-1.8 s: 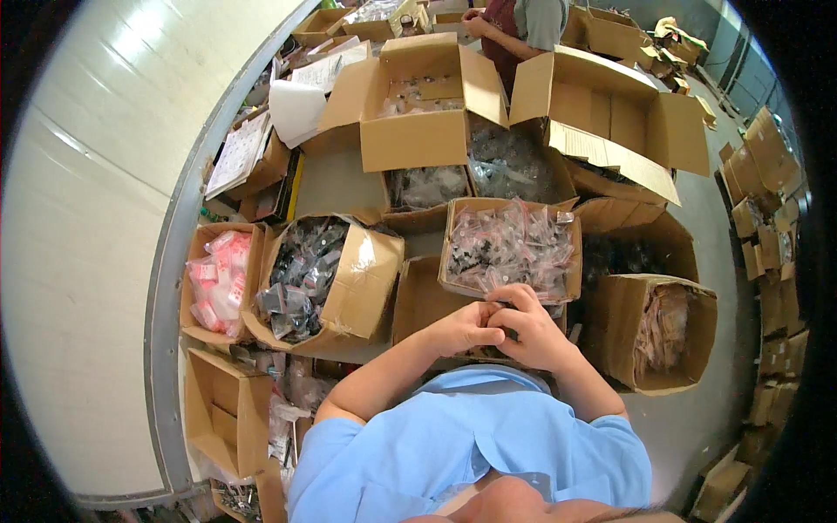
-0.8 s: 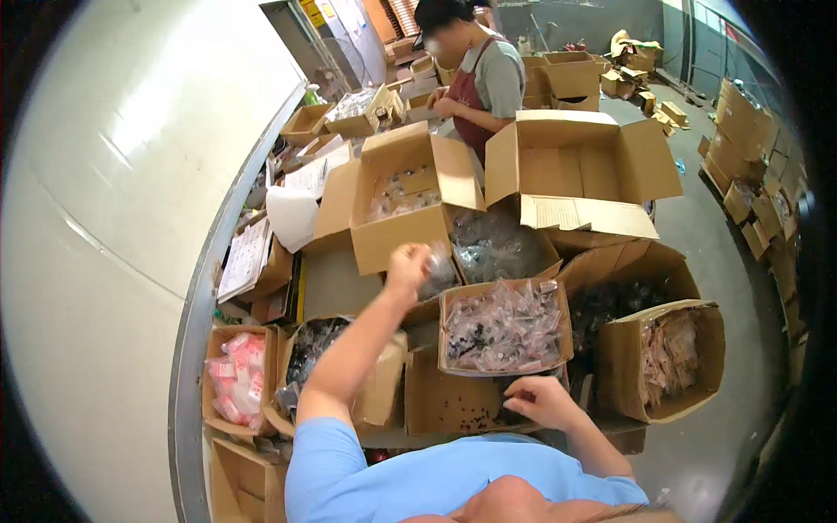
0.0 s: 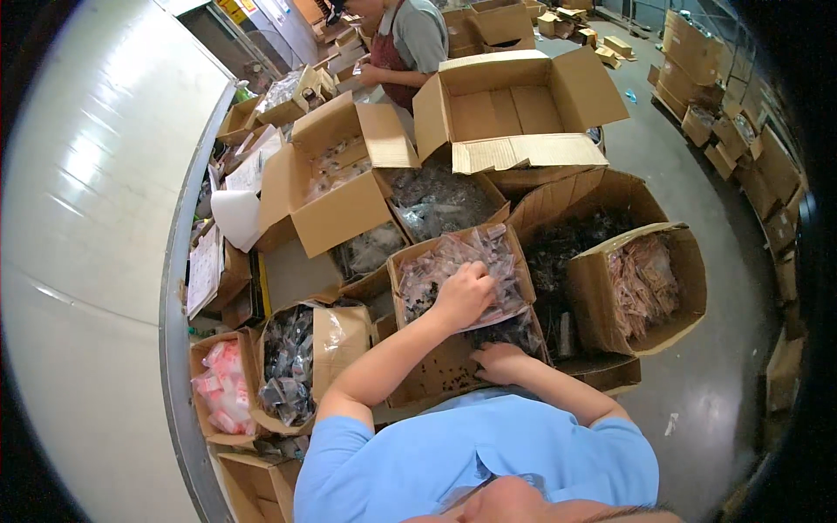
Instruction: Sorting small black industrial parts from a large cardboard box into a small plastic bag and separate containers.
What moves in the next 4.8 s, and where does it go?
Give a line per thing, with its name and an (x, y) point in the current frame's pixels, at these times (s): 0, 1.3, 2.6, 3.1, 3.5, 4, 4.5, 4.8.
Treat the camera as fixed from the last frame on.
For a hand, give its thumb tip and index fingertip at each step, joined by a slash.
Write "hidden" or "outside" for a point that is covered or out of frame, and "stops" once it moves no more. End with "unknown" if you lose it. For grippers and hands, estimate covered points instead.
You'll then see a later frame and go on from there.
small clear plastic bag: hidden (425, 365) (386, 327) (394, 332) (400, 336) (407, 341) (409, 383) (419, 380)
left hand: (492, 295)/(489, 284) (413, 350)/(415, 352) (377, 303)/(381, 310) (408, 292)/(408, 287) (408, 291)/(408, 285) (423, 342)/(416, 336) (423, 377)/(417, 378) (433, 378)/(426, 378)
right hand: (484, 375)/(477, 360) (440, 362)/(442, 361) (436, 374)/(420, 370) (460, 381)/(454, 381) (453, 371)/(447, 370) (456, 344)/(438, 357) (458, 361)/(439, 355) (463, 363)/(443, 356)

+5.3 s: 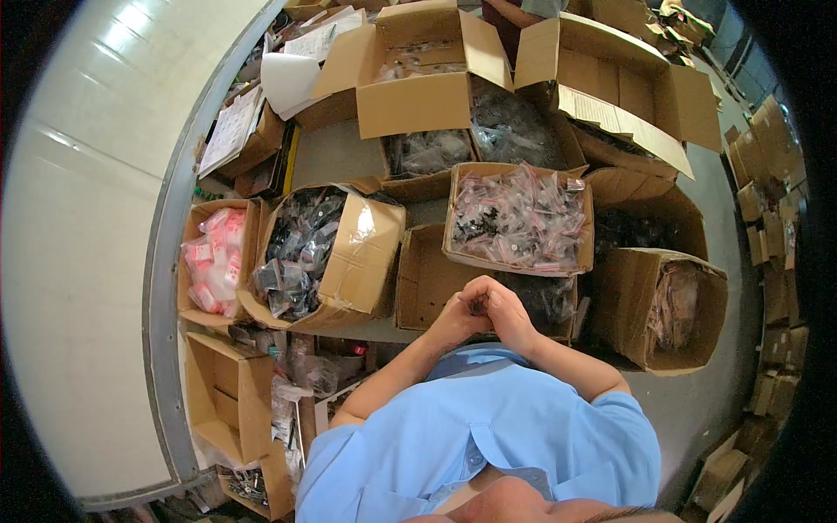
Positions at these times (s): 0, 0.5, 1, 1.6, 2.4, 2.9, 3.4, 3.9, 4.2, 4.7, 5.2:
small clear plastic bag: (473, 307) (475, 308) (463, 307) (485, 295) (384, 71) hidden hidden hidden hidden hidden hidden
small clear plastic bag: hidden hidden hidden hidden hidden hidden (534, 187) (448, 257) (431, 290) (440, 304) (437, 308)
left hand: (494, 322)/(495, 305) (493, 324)/(491, 310) (485, 324)/(481, 313) (481, 293)/(479, 288) (390, 58)/(392, 62) (532, 191)/(540, 186) (536, 184)/(537, 178) (451, 240)/(444, 247) (426, 278)/(428, 277) (433, 294)/(435, 292) (437, 305)/(437, 305)
right hand: (490, 294)/(466, 297) (526, 288)/(475, 291) (486, 316)/(480, 306) (496, 300)/(498, 292) (508, 324)/(513, 311) (492, 328)/(488, 314) (476, 319)/(459, 316) (451, 319)/(431, 311) (478, 328)/(469, 326) (484, 319)/(480, 315) (484, 285)/(473, 293)

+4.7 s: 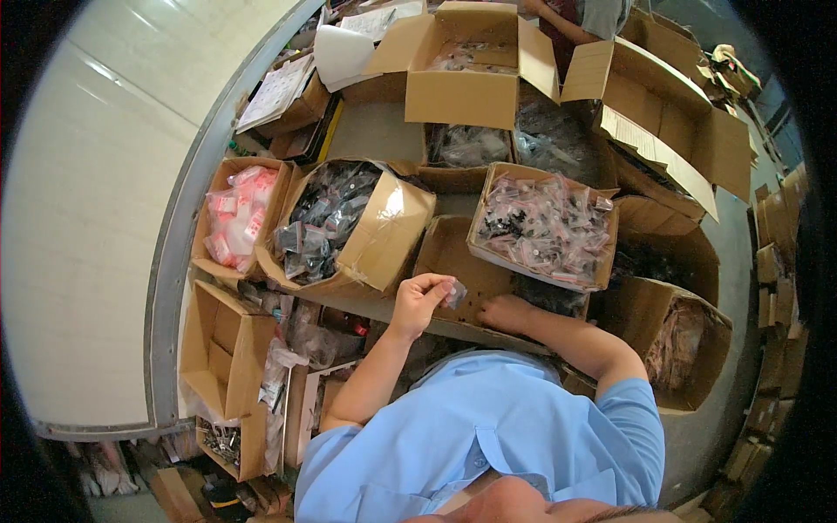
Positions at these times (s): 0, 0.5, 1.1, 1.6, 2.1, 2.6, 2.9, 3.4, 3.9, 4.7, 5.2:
small clear plastic bag: (454, 294) (450, 298) (458, 306) (452, 309) (447, 311) (469, 262) hidden hidden hidden hidden hidden
left hand: (449, 283)/(451, 282) (451, 294)/(451, 295) (454, 291)/(457, 291) (448, 294)/(453, 295) (444, 290)/(447, 299) (477, 279)/(478, 258) (492, 221)/(490, 201) (491, 198)/(492, 193) (498, 202)/(497, 197) (510, 214)/(498, 196) (492, 244)/(477, 234)
right hand: (491, 321)/(488, 317) (499, 286)/(486, 292) (499, 304)/(478, 287) (496, 301)/(480, 285) (494, 307)/(481, 293) (494, 307)/(481, 290) (494, 308)/(483, 289) (493, 308)/(479, 290) (493, 310)/(479, 291) (506, 293)/(485, 287) (529, 284)/(503, 282)

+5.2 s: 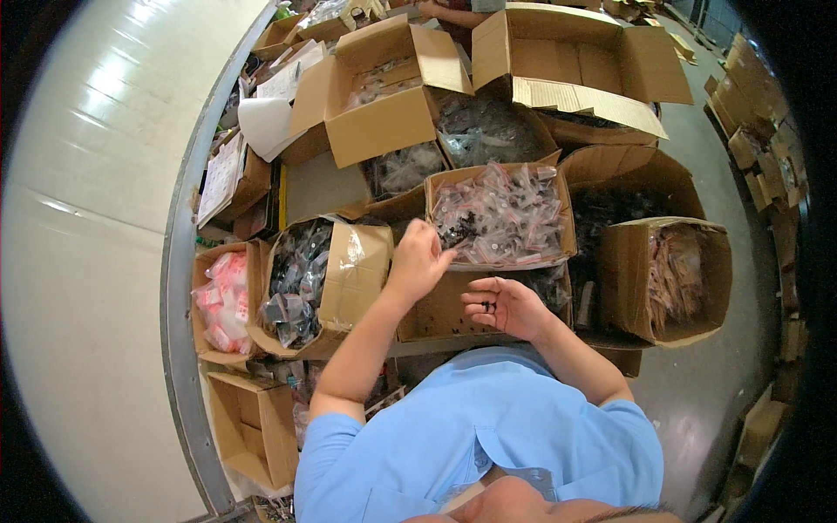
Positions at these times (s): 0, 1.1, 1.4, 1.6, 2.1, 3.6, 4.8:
small clear plastic bag: hidden hidden hidden hidden hidden (498, 193) (419, 303)
left hand: (451, 254)/(433, 251) (470, 324)/(475, 309) (457, 292)/(482, 299) (462, 294)/(469, 292) (473, 290)/(473, 298) (503, 196)/(498, 183) (418, 285)/(422, 288)
right hand: (499, 278)/(474, 285) (462, 318)/(437, 302) (465, 309)/(462, 300) (476, 301)/(479, 297) (478, 300)/(485, 304) (488, 314)/(488, 314) (462, 331)/(449, 331)

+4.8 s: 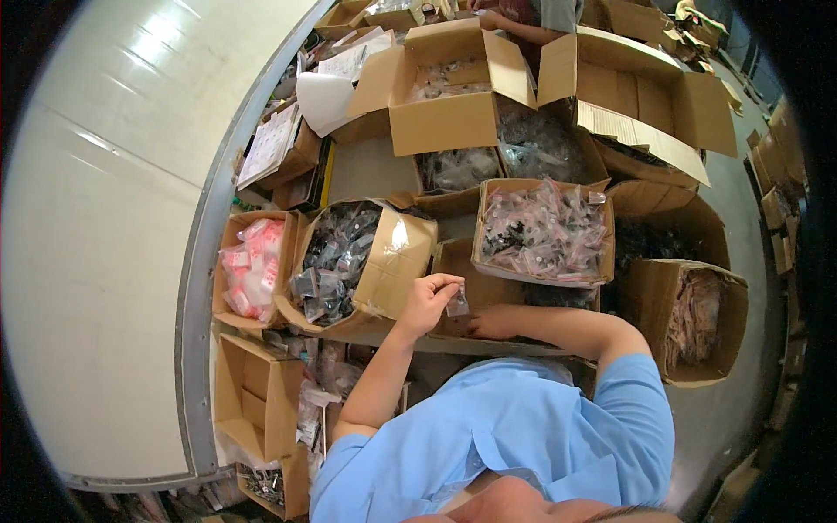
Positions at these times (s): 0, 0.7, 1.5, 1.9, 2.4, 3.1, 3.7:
small clear plastic bag: (456, 301) (463, 282) (464, 263) (471, 258) (476, 252) (486, 241) hidden
left hand: (459, 283)/(461, 287) (465, 267)/(466, 265) (458, 252)/(452, 257) (470, 250)/(469, 247) (475, 240)/(478, 241) (493, 233)/(480, 229) (490, 224)/(492, 219)
right hand: (485, 337)/(471, 335) (506, 328)/(505, 326) (516, 312)/(490, 295) (517, 317)/(495, 295) (509, 319)/(501, 292) (521, 301)/(498, 297) (518, 299)/(499, 294)

